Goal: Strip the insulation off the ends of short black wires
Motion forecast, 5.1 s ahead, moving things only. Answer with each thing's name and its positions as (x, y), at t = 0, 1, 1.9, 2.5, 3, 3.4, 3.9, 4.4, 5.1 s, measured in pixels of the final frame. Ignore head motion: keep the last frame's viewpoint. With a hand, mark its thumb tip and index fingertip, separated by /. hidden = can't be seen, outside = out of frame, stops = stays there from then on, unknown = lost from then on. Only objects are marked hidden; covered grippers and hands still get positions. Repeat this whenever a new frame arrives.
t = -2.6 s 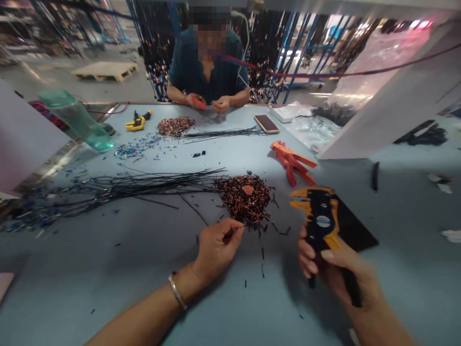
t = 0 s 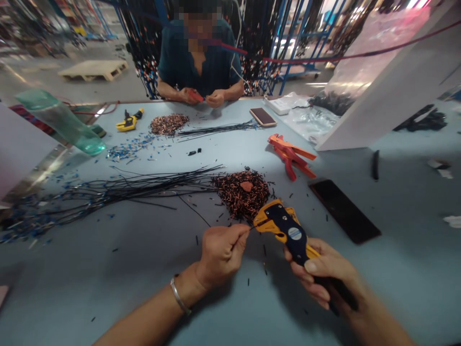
yellow and black wire stripper: (295, 236) (267, 260) (266, 258) (271, 255) (269, 255) (270, 252) (319, 229) (294, 237) (290, 238)
short black wire: (215, 232) (208, 231) (217, 229) (220, 231) (221, 231) (221, 232) (208, 225) (217, 234) (224, 235)
left hand: (246, 232)/(251, 236) (237, 225)/(241, 228) (257, 244)/(255, 244) (267, 253)/(269, 252) (269, 256)/(267, 257) (260, 251)/(262, 254) (230, 219)/(237, 217) (247, 236)/(256, 232) (261, 248)/(263, 250)
right hand: (303, 266)/(286, 259) (281, 269)/(264, 245) (279, 266)/(265, 238) (281, 263)/(269, 241) (281, 264)/(268, 243) (283, 262)/(269, 246) (308, 248)/(295, 225) (302, 266)/(274, 238) (300, 268)/(273, 249)

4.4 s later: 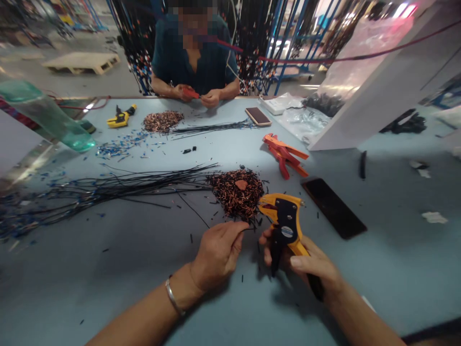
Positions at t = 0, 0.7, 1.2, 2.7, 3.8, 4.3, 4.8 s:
yellow and black wire stripper: (287, 234) (283, 235) (295, 229) (281, 248) (281, 248) stops
short black wire: (212, 232) (219, 233) (226, 228) (223, 222) stops
left hand: (242, 234)/(250, 229) (255, 245)/(257, 247) (246, 232)/(248, 236) (230, 220)/(236, 221) (231, 221)/(238, 222) (232, 222)/(239, 223) (235, 222)/(241, 224)
right hand: (294, 261)/(268, 235) (292, 263)/(267, 246) (302, 258)/(276, 236) (295, 282)/(262, 255) (297, 285)/(263, 257) (293, 283)/(262, 262) (287, 280)/(267, 266)

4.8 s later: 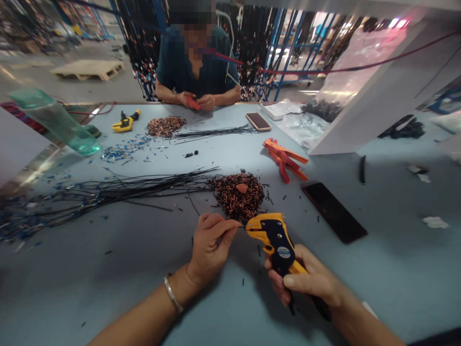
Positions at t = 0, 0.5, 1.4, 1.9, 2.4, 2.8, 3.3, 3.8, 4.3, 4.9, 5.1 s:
yellow and black wire stripper: (283, 254) (281, 251) (336, 213) (283, 249) (278, 248) (274, 252) (271, 247) (271, 243) (276, 250) (273, 242) (270, 244)
short black wire: (225, 227) (226, 226) (217, 228) (218, 229) (223, 234) (224, 237) (225, 237) (225, 235) (224, 235) (229, 239) (230, 240)
left hand: (235, 225)/(241, 227) (235, 224)/(240, 227) (230, 224)/(237, 222) (230, 221)/(236, 219) (236, 228)/(238, 232) (240, 231)/(242, 236) (238, 229)/(240, 235) (235, 228)/(238, 235) (235, 228)/(237, 232) (240, 233)/(243, 240) (243, 235)/(245, 243)
right hand: (286, 283)/(267, 269) (276, 275)/(271, 268) (323, 235)/(312, 227) (286, 279)/(277, 255) (287, 276)/(263, 257) (276, 279)/(266, 268) (281, 271)/(256, 260) (279, 268)/(258, 254) (276, 278)/(266, 267) (275, 266)/(260, 251) (270, 270)/(262, 260)

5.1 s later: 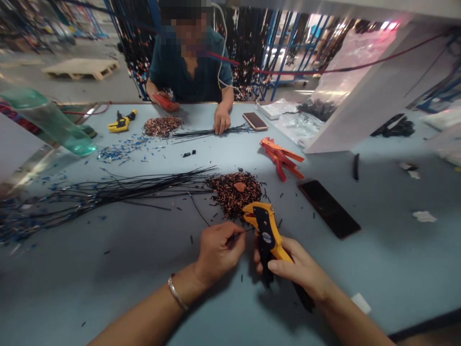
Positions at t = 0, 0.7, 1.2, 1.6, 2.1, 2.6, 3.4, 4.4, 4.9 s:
yellow and black wire stripper: (268, 240) (262, 243) (260, 241) (301, 224) (302, 216) (280, 231) (300, 216) stops
short black wire: (229, 237) (229, 242) (230, 242) (221, 233) (228, 247) (224, 250) (224, 250) (224, 250) (219, 240)
left hand: (241, 233)/(244, 240) (247, 241)/(249, 246) (243, 241)/(251, 245) (235, 224)/(238, 227) (247, 237)/(250, 242) (221, 214)/(226, 212) (218, 211)/(224, 210) (193, 205)/(203, 198) (202, 193)/(206, 194)
right hand: (268, 265)/(260, 257) (266, 258)/(258, 236) (269, 255)/(261, 249) (287, 241)/(281, 226) (296, 231)/(287, 219) (289, 240)/(267, 241) (308, 232)/(287, 220) (299, 224)/(288, 212) (294, 223)/(287, 213)

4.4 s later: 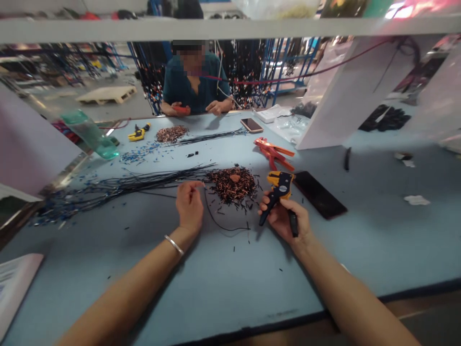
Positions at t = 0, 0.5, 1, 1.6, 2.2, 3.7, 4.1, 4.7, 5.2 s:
yellow and black wire stripper: (282, 192) (282, 192) (282, 194) (281, 193) (278, 192) (256, 215) (253, 222) (253, 228) (251, 231)
short black wire: (218, 225) (217, 222) (225, 212) (215, 248) (211, 247) (196, 225) (199, 222) (201, 225) (202, 227)
left hand: (194, 191)/(202, 185) (202, 184)/(206, 186) (192, 193)/(195, 198) (160, 230)/(171, 232) (210, 214)/(224, 215) (220, 217)/(221, 218) (218, 216)/(219, 216) (221, 220)/(220, 222) (220, 221)/(222, 224)
right hand: (281, 201)/(271, 192) (277, 200)/(271, 194) (277, 200)/(273, 194) (277, 201)/(272, 194) (274, 201)/(269, 194) (261, 234)/(247, 223) (261, 240)/(242, 232) (263, 250)/(243, 237) (261, 255)/(240, 240)

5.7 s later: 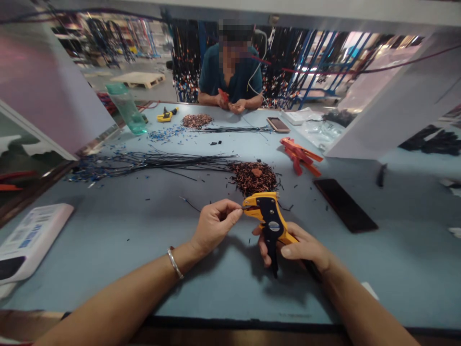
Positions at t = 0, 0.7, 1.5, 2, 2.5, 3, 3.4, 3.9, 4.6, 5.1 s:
yellow and black wire stripper: (274, 227) (271, 231) (271, 228) (298, 209) (281, 218) (263, 236) (267, 237) stops
short black wire: (220, 212) (221, 214) (219, 211) (214, 204) (214, 210) (211, 213) (217, 218) (218, 220) (211, 218) (217, 220)
left hand: (243, 210)/(242, 215) (239, 210)/(240, 215) (239, 210)/(239, 213) (232, 204)/(232, 208) (232, 206)/(232, 211) (242, 218)/(243, 221) (251, 231)/(254, 232) (252, 233)/(252, 237) (244, 229)/(246, 231) (250, 233)/(251, 237)
right hand: (284, 253)/(258, 235) (267, 252)/(262, 246) (263, 249)/(264, 243) (293, 230)/(280, 216) (276, 233)/(274, 218) (266, 242)/(261, 226) (266, 229)/(258, 229) (271, 226)/(265, 232) (298, 208)/(287, 205) (267, 225)/(260, 227)

